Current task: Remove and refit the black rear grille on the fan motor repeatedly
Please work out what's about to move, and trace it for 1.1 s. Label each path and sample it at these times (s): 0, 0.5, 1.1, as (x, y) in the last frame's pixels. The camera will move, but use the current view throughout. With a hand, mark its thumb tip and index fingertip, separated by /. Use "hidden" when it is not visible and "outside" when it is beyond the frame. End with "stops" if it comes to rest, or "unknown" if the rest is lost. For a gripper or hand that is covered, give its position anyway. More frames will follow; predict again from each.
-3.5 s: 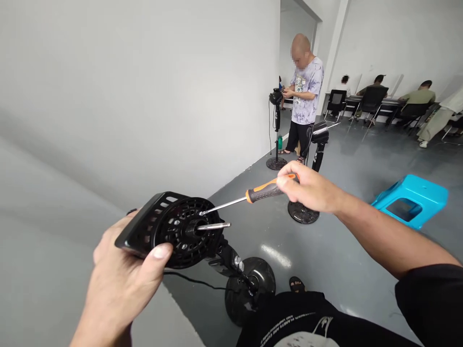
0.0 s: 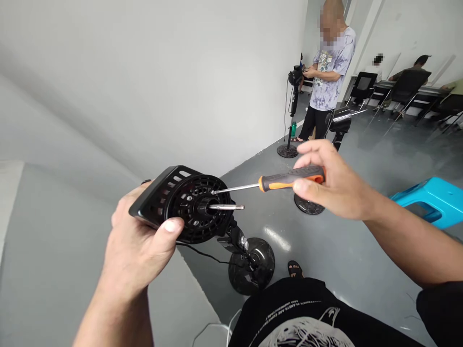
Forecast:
right hand: (288, 182)/(297, 157) (293, 189)/(298, 140) (294, 180)/(297, 166)

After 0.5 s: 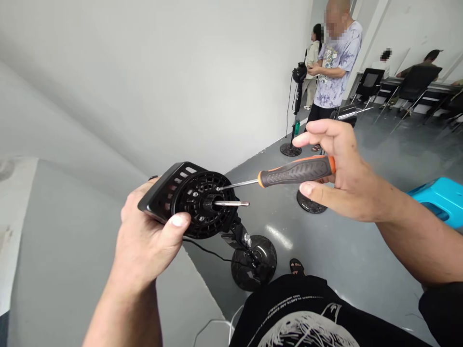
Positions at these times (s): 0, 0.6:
right hand: (297, 187)/(302, 138) (298, 178)/(301, 164)

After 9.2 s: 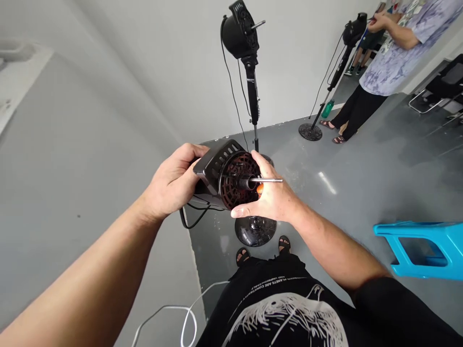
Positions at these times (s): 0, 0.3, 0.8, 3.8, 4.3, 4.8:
orange and grey screwdriver: (260, 190) (262, 189) (270, 189) (276, 250) hidden hidden
right hand: (226, 219)/(251, 151) (231, 218)/(254, 151) (245, 210)/(257, 159) (255, 258)/(242, 248) (271, 243)/(266, 243) (273, 232)/(271, 236)

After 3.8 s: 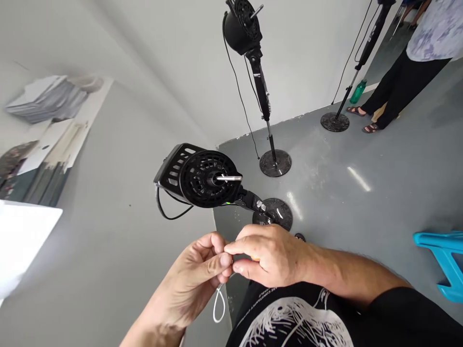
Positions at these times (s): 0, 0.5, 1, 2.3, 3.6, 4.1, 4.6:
black round plastic fan grille: (200, 176) (200, 176) (200, 176) (200, 176) (206, 180) stops
orange and grey screwdriver: (256, 259) hidden hidden (341, 204) hidden hidden (292, 165)
small silver screw: hidden hidden (241, 244) (231, 232) hidden hidden (214, 164)
right hand: (229, 267)/(222, 253) (240, 256)/(242, 252) (238, 246)/(243, 247) (375, 206)/(385, 179) unknown

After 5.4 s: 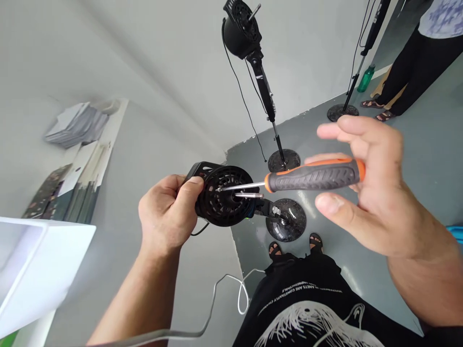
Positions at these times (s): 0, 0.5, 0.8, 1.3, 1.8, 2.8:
orange and grey screwdriver: (300, 178) (303, 177) (305, 172) (301, 179) (307, 178) (312, 182)
small silver screw: (218, 189) (222, 190) (223, 190) (217, 194) (220, 192) (233, 187)
right hand: (311, 193)/(324, 146) (319, 172)/(331, 169) (314, 180)/(328, 153) (314, 198)/(320, 156) (317, 180)/(327, 161) (312, 189)/(325, 168)

